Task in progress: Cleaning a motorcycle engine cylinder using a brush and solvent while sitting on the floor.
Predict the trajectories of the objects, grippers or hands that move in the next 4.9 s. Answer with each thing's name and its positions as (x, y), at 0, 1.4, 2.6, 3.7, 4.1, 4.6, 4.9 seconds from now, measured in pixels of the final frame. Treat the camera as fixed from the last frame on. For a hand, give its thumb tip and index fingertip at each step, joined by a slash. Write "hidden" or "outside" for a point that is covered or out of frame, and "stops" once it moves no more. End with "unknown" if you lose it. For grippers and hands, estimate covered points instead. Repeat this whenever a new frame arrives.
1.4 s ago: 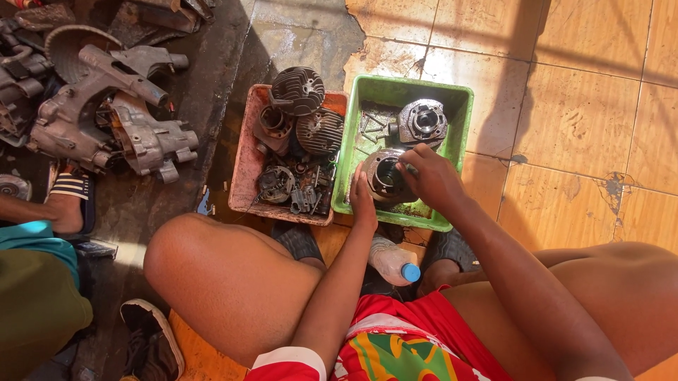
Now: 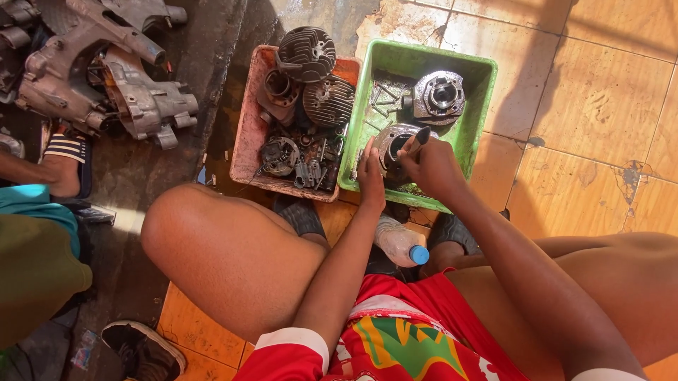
wooden paintbrush with black tip: (416, 143) (458, 133) (469, 121) (457, 118) (457, 122) (455, 121) (457, 113)
clear plastic bottle with blue cap: (398, 242) (398, 242) (404, 229) (327, 183) (303, 191) (312, 195) (300, 192)
dark metal engine cylinder with open bore: (398, 152) (403, 151) (411, 151) stops
left hand: (373, 145)/(369, 133) (371, 145)/(364, 135) (394, 245)/(403, 217) (354, 178)/(340, 155) (340, 197)/(317, 166) (338, 198)/(324, 174) (332, 200)/(317, 176)
right hand: (402, 157)/(406, 159) (442, 150)/(440, 152) (447, 133)/(436, 121) (441, 135)/(433, 129) stops

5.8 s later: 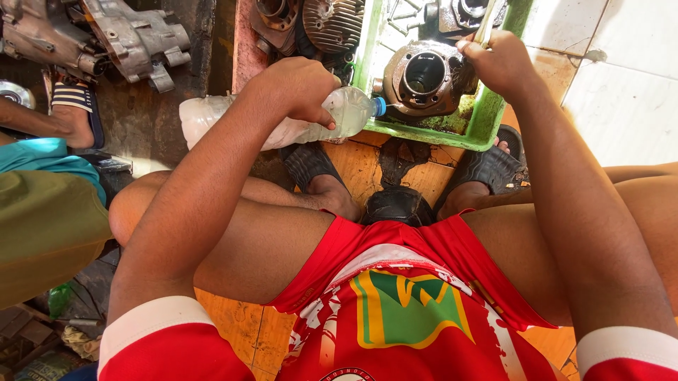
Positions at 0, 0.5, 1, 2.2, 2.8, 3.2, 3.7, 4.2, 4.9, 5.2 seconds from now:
wooden paintbrush with black tip: (484, 29) (461, 96) (415, 130) (507, 51) (508, 41) (515, 35) (486, 42) stops
clear plastic bottle with blue cap: (282, 119) (289, 117) (284, 118) (290, 27) (328, 29) (338, 32) (270, 46) (250, 59) (254, 60) (252, 41)
left hand: (327, 132)/(320, 97) (337, 134)/(328, 98) (333, 133)/(325, 99) (360, 66)/(367, 39) (395, 83)/(399, 56) (393, 85)/(398, 51) (347, 101)/(350, 57) (322, 108)/(312, 68) (333, 107)/(320, 70) (333, 86)/(332, 47)
right hand: (464, 47)/(473, 59) (451, 92)/(451, 85) (405, 129)/(401, 119) (485, 65)/(491, 62) (489, 58)/(497, 54) (501, 44)/(508, 40) (468, 59)/(467, 48) (465, 60)/(465, 49) stops

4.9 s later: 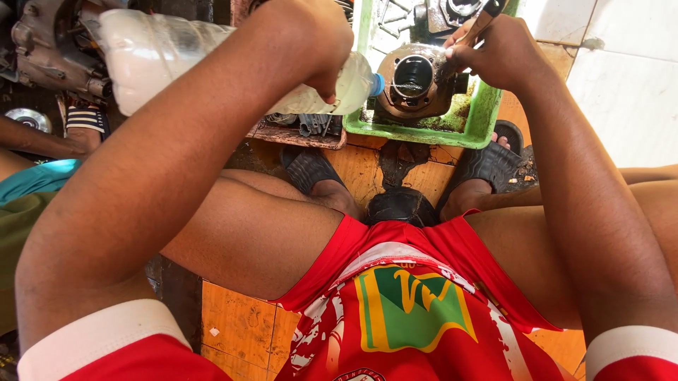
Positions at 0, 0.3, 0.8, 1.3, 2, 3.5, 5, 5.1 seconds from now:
wooden paintbrush with black tip: (474, 32) (472, 34) (467, 30) (467, 22) (472, 4) (470, 28) (430, 68) (435, 63)
clear plastic bottle with blue cap: (239, 70) (238, 51) (278, 20) (326, 21) (350, 11) (340, 122) (392, 169) (390, 169)
left hand: (320, 110)/(306, 75) (321, 89)/(318, 51) (391, 51)/(384, 51) (400, 63)/(397, 21) (395, 61)/(387, 21) (345, 139)/(332, 100) (364, 189)/(371, 161) (353, 176)/(373, 160)
right hand: (455, 51)/(452, 44) (451, 53)/(451, 46) (454, 51)/(450, 43) (457, 49)/(460, 47) (457, 46)/(454, 39) (443, 41)/(449, 33) (420, 73)/(421, 71) (424, 64)/(424, 64)

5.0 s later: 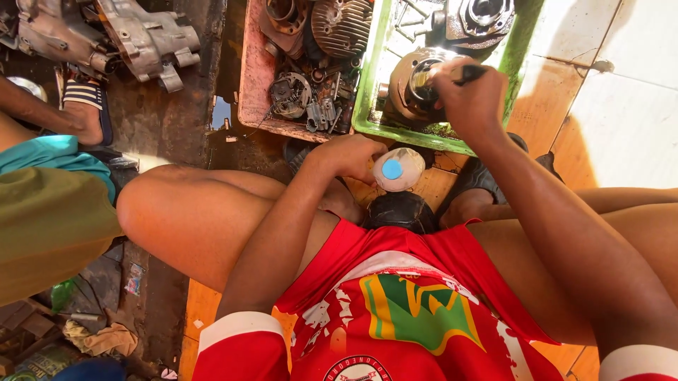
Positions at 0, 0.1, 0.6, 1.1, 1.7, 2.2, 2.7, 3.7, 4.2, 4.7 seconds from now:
wooden paintbrush with black tip: (447, 75) (453, 70) (437, 93) (440, 85) (442, 86) (450, 71) (441, 60) (516, 41) (487, 80) (493, 70)
left hand: (369, 189)/(377, 162) (359, 175)/(379, 160) (415, 128)/(410, 69) (417, 122)/(415, 58) (418, 122)/(421, 58) (413, 124)/(415, 61) (418, 122)/(413, 57) (406, 112)/(413, 62) (415, 124)/(412, 61) (413, 124)/(410, 60)
right hand: (437, 79)/(438, 77) (442, 70)/(442, 70) (436, 104)/(429, 88) (448, 97)/(436, 80) (451, 100)/(437, 78) (447, 76)/(448, 67) (437, 55)/(439, 68) (525, 30)/(524, 31) (480, 85)/(484, 75) (488, 74)/(485, 67)

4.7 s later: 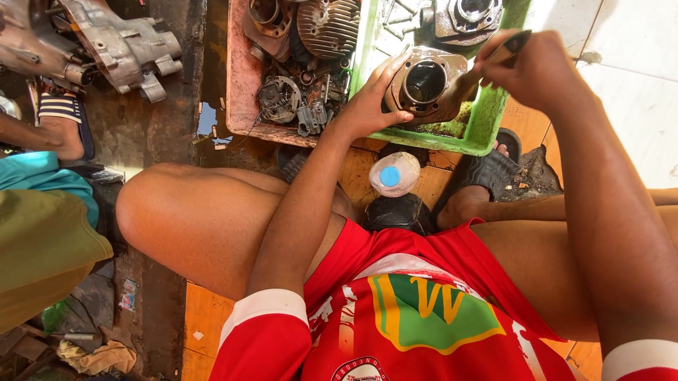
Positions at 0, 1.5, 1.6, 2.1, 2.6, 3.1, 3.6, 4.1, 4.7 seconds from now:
wooden paintbrush with black tip: (487, 66) (466, 29) (459, 19) (418, 21) (397, 43) (403, 78) (431, 130) (409, 68) (409, 46)
left hand: (408, 122)/(403, 58) (410, 117)/(392, 70) (411, 119)/(391, 71) (412, 124)/(392, 71) (410, 131)/(389, 79) (344, 119)/(357, 96) (372, 78)/(379, 66) (369, 99)/(378, 72) (395, 119)/(375, 77)
right hand: (483, 69)/(480, 63) (451, 33)/(459, 29) (448, 33)/(454, 26) (412, 31)/(418, 30) (390, 52)/(390, 45) (393, 93)/(396, 83) (422, 136)/(423, 132) (400, 69)/(403, 60) (393, 54)/(405, 50)

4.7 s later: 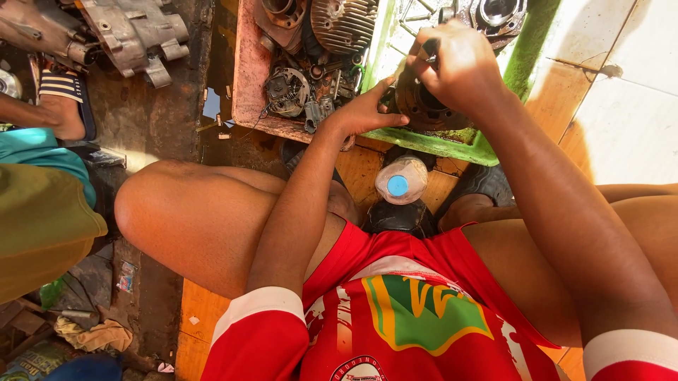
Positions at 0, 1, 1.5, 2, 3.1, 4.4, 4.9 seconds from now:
wooden paintbrush with black tip: (428, 53) (434, 52) (422, 59) (453, 39) (495, 93) (481, 118) (420, 126)
left hand: (407, 124)/(390, 79) (409, 123)/(393, 81) (408, 125)/(395, 82) (416, 123)/(397, 67) (413, 122)/(411, 61) (402, 89)/(407, 65) (397, 83)/(400, 70)
right hand: (412, 59)/(424, 56) (430, 54)/(437, 50) (412, 59)/(421, 57) (442, 45)/(442, 41) (479, 100)/(485, 108) (471, 115)/(474, 115) (402, 123)/(402, 117)

